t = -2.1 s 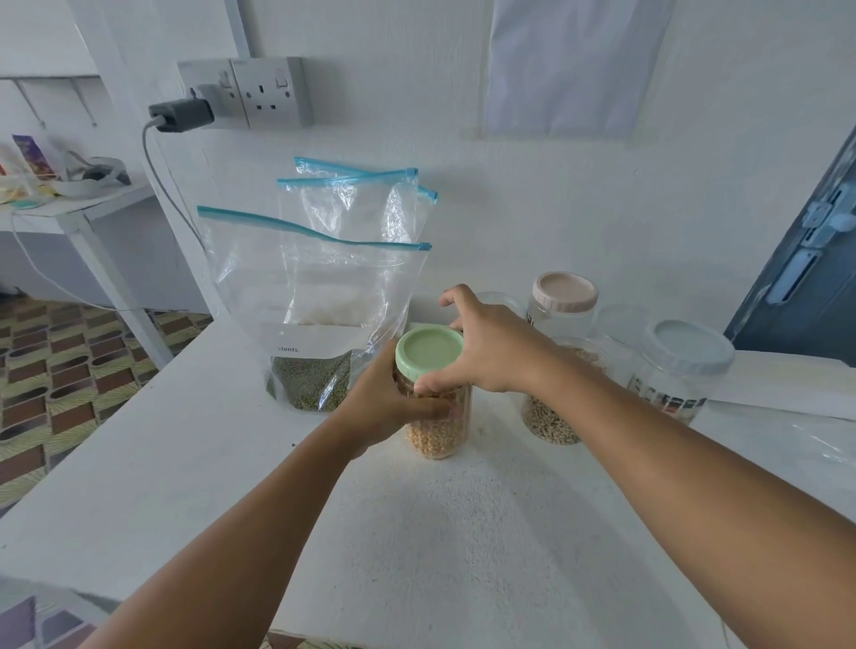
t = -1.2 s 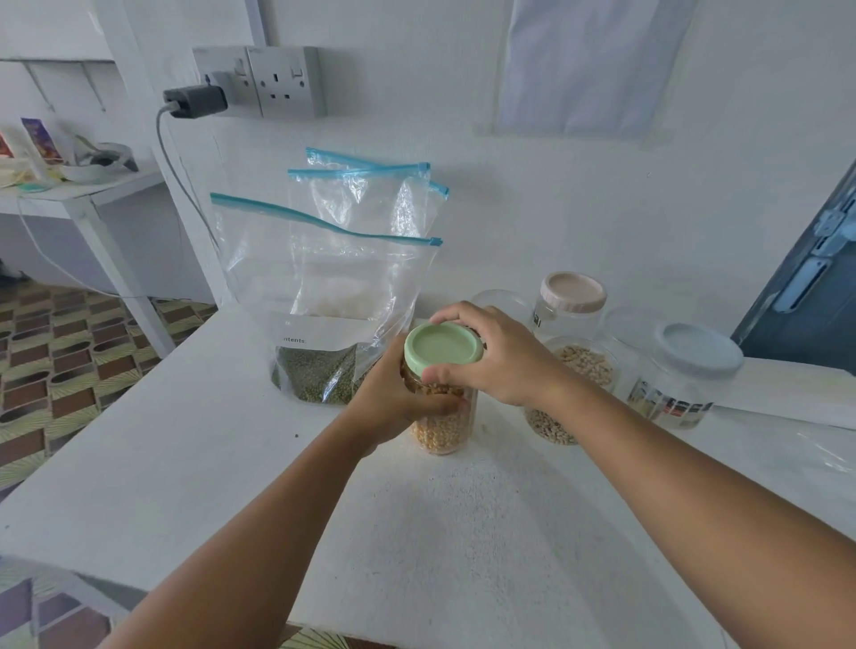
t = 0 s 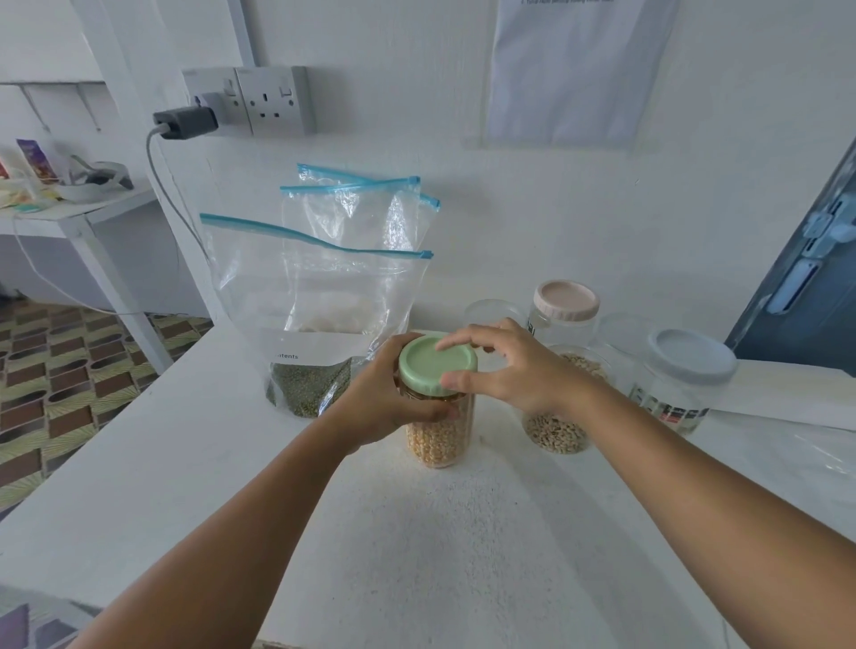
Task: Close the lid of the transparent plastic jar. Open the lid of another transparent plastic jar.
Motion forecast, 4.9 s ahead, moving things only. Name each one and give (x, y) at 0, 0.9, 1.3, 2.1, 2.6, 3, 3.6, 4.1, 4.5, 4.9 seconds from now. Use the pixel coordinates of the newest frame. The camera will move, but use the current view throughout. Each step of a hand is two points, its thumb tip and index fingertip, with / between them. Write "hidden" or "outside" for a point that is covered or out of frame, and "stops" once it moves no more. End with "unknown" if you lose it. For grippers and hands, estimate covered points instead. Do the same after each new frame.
green jar lid: (437, 364) (438, 363) (440, 361) (492, 333) stops
clear jar of yellow grain: (437, 426) (440, 425) (442, 424) (491, 390) (497, 402) stops
grey-blue jar lid: (691, 356) (691, 356) (691, 356) (691, 356) (691, 356) (691, 356) (693, 367) (660, 405) (528, 413) (432, 396)
clear plastic jar with printed label: (670, 404) (670, 404) (670, 404) (670, 404) (670, 404) (670, 404) (668, 424) (629, 465) (508, 474) (431, 455)
left hand: (452, 412)/(433, 340) (451, 418)/(426, 337) (451, 420)/(429, 335) (505, 385)/(467, 325) (518, 377)/(483, 277) (734, 395)/(691, 297) (705, 414)/(684, 338) (680, 456)/(660, 374) (546, 466)/(538, 380) (441, 459)/(431, 341)
right hand: (440, 382)/(435, 349) (428, 392)/(430, 325) (425, 391)/(427, 363) (481, 354)/(479, 331) (618, 319)/(622, 293) (728, 351)/(724, 332) (683, 427)/(707, 371) (648, 476)/(667, 413) (525, 488)/(545, 414) (441, 466)/(462, 394)

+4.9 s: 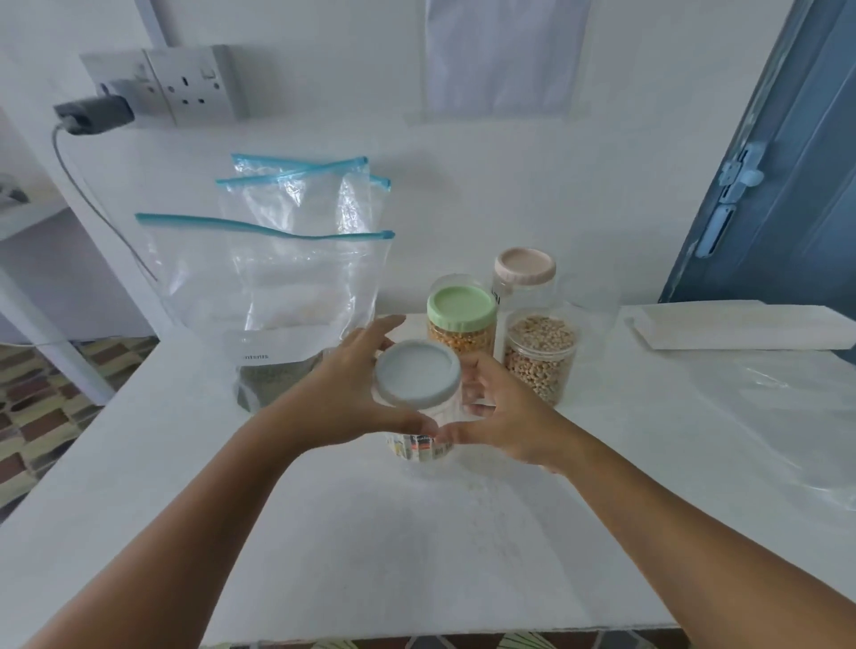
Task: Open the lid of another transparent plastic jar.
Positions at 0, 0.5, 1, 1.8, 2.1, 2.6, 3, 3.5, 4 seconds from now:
left hand: (436, 430)/(407, 320) (442, 426)/(412, 339) (444, 421)/(420, 349) (443, 426)/(426, 355) (448, 421)/(424, 353) (449, 417)/(413, 320) (441, 416)/(413, 341) stops
right hand: (435, 439)/(443, 368) (397, 393)/(391, 328) (407, 400)/(399, 339) (416, 405)/(421, 366) (412, 385)/(390, 328) (420, 386)/(410, 331) (407, 383)/(403, 328) (402, 389)/(396, 331) (414, 398)/(400, 319)

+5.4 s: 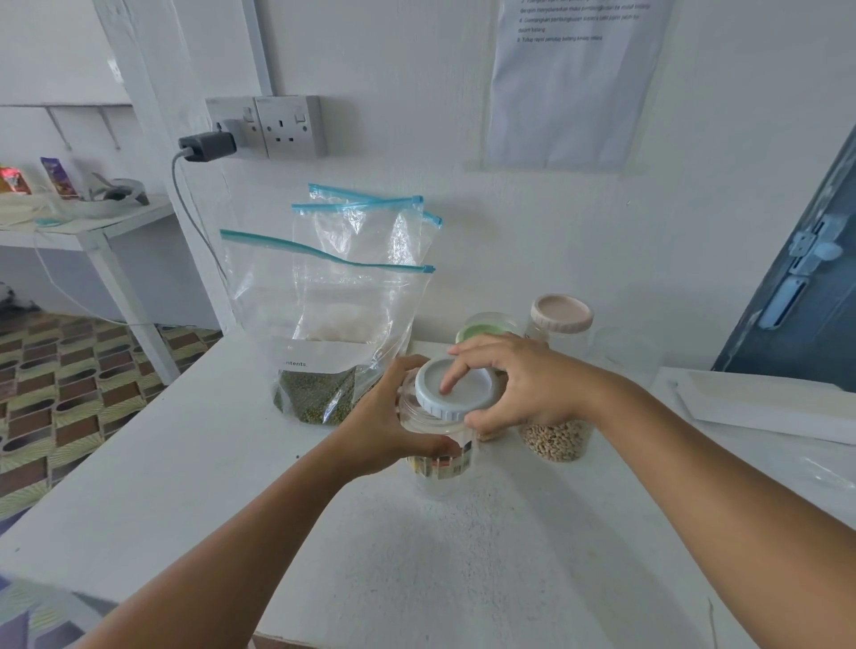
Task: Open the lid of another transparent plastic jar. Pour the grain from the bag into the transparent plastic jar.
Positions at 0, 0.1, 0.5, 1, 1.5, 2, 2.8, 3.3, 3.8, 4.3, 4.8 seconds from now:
grey-blue jar lid: (456, 387) (465, 387) (526, 422) (512, 485) (510, 498) stops
clear plastic jar with printed label: (439, 450) (439, 444) (437, 430) (436, 430) (429, 432) (418, 425) stops
left hand: (455, 451)/(437, 365) (456, 451)/(435, 365) (454, 447)/(431, 360) (451, 445)/(429, 361) (435, 451)/(424, 361) (395, 411)/(396, 308) (417, 269)/(416, 260) (388, 255)/(387, 247) (365, 256)/(367, 247) (341, 251)/(344, 244) (329, 257)/(330, 248)
right hand: (466, 425)/(441, 390) (469, 427)/(449, 388) (539, 414)/(532, 436) (520, 458)/(537, 474) (434, 414)/(460, 357) (434, 354)/(451, 320) (421, 272)/(421, 272) (417, 263)/(419, 246) (404, 261)/(401, 255) (410, 269)/(407, 262) (383, 271)/(383, 270)

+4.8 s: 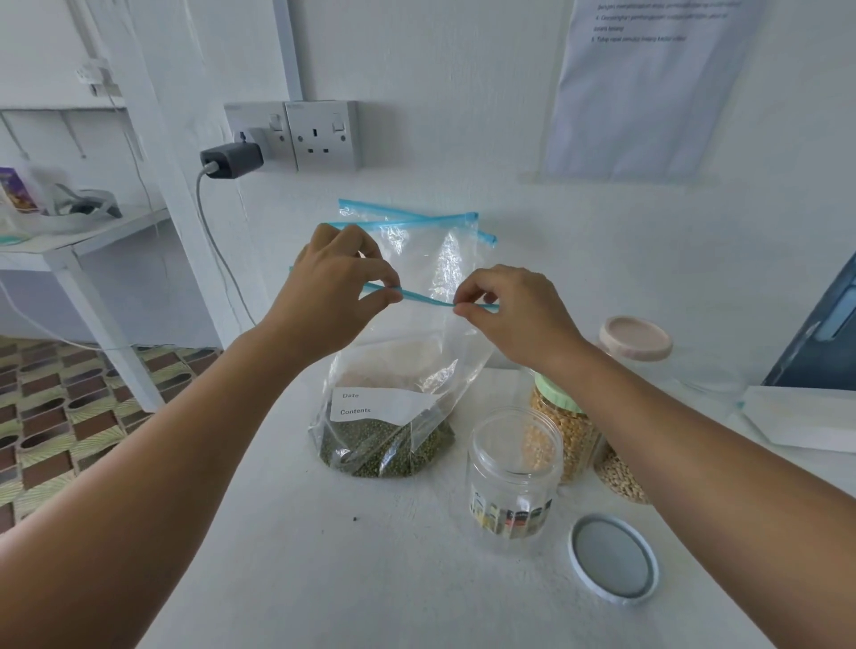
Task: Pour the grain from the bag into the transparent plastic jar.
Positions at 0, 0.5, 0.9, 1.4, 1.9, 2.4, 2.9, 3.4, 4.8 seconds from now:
zip bag of green beans: (388, 377) (392, 380) (389, 381) (381, 369) (365, 355) (360, 310) (380, 310) (379, 299) (391, 308)
left hand: (397, 289)/(395, 278) (335, 291)/(331, 275) (333, 293)/(331, 257) (379, 425)/(377, 421) (365, 418)/(381, 413) (323, 409)/(335, 407) (299, 358)/(308, 373) (282, 290)/(275, 314) (275, 183)/(260, 210)
right hand: (458, 303)/(457, 302) (481, 308)/(480, 307) (431, 331)/(415, 350) (427, 307)/(398, 319) (378, 276)/(350, 282) (383, 198)/(348, 194) (452, 227)/(417, 215) (488, 246)/(463, 229) (498, 304)/(485, 283)

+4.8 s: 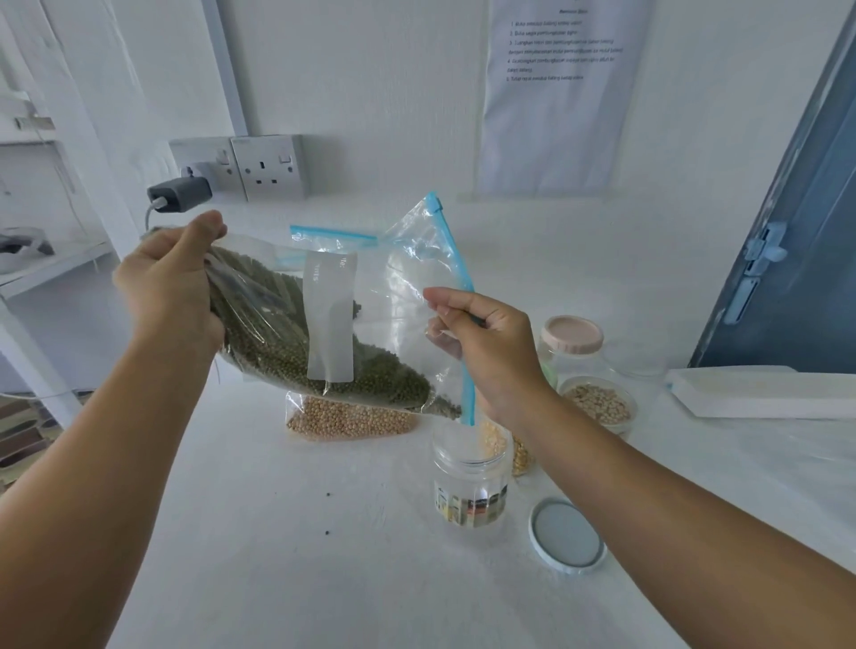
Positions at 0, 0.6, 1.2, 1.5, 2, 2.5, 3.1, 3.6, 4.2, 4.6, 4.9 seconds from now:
zip bag of green beans: (345, 324) (354, 325) (355, 325) (357, 322) (365, 332) (360, 328) (355, 315) (358, 313) (351, 312) (356, 312) (361, 309)
left hand: (226, 216)/(213, 242) (238, 199)/(228, 219) (244, 187)/(234, 208) (246, 178)/(237, 201) (281, 178)/(270, 199) (274, 175)/(266, 192) (262, 151)/(253, 170) (271, 142)/(261, 161) (263, 130)/(253, 150) (271, 132)/(261, 152) (278, 128)/(262, 155)
right hand: (441, 312)/(428, 295) (454, 322)/(445, 305) (450, 327)/(443, 309) (448, 326)/(440, 307) (452, 331)/(442, 313) (448, 329)/(438, 312) (446, 322)/(437, 304) (450, 323)/(441, 304) (443, 324)/(435, 304) (446, 328)/(439, 306) (453, 329)/(446, 308)

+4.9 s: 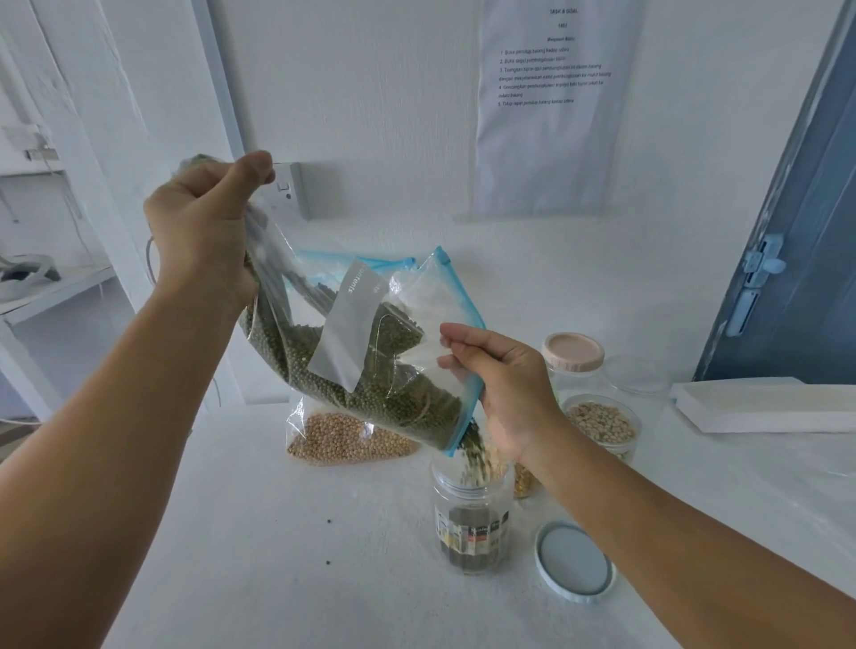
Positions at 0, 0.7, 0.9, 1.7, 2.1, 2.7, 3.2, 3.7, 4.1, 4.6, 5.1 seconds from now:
left hand: (272, 162)/(257, 189) (274, 166)/(265, 186) (273, 165)/(262, 188) (262, 178)/(251, 197) (262, 180)/(252, 199) (267, 178)/(258, 197) (280, 181)/(273, 200) (279, 170)/(269, 192) (282, 176)/(268, 197) (289, 179)/(280, 197) (294, 178)/(286, 193)
right hand: (450, 352)/(443, 332) (452, 358)/(443, 338) (452, 359)/(442, 337) (442, 352)/(433, 336) (446, 354)/(436, 337) (450, 357)/(439, 340) (451, 367)/(441, 347) (453, 362)/(442, 342) (455, 366)/(445, 346) stops

